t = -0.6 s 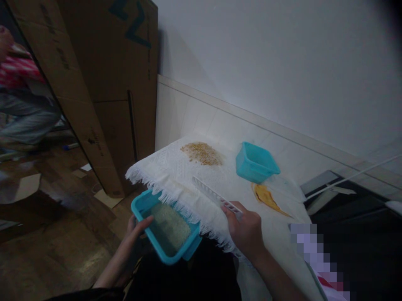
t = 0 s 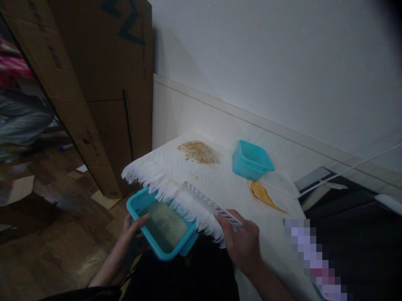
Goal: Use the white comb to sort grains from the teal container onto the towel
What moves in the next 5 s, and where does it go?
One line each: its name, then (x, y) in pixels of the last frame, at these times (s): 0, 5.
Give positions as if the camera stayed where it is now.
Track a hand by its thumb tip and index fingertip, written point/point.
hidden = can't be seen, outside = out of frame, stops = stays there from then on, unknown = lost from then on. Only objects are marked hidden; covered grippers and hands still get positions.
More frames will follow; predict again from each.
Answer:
white plastic comb: (212, 207) (226, 165)
right hand: (220, 213)/(210, 212) (230, 171)/(234, 171)

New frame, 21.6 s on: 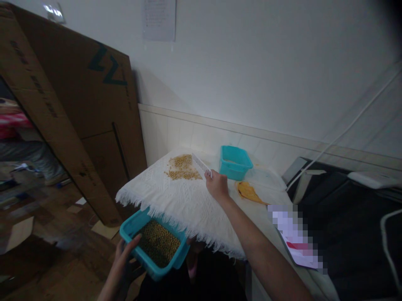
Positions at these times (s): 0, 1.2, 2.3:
white plastic comb: (202, 167) (199, 169) (189, 172)
right hand: (207, 174)/(206, 177) (207, 173)/(207, 176) (199, 174)/(194, 174)

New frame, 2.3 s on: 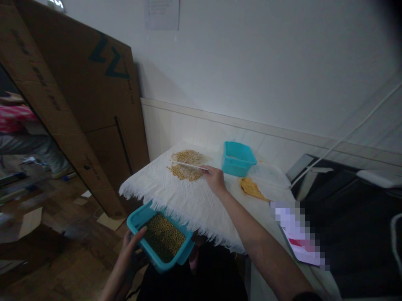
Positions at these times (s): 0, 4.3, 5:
white plastic comb: (191, 167) (217, 183) (214, 185)
right hand: (202, 170)/(197, 169) (224, 184)/(227, 192) (221, 186)/(224, 193)

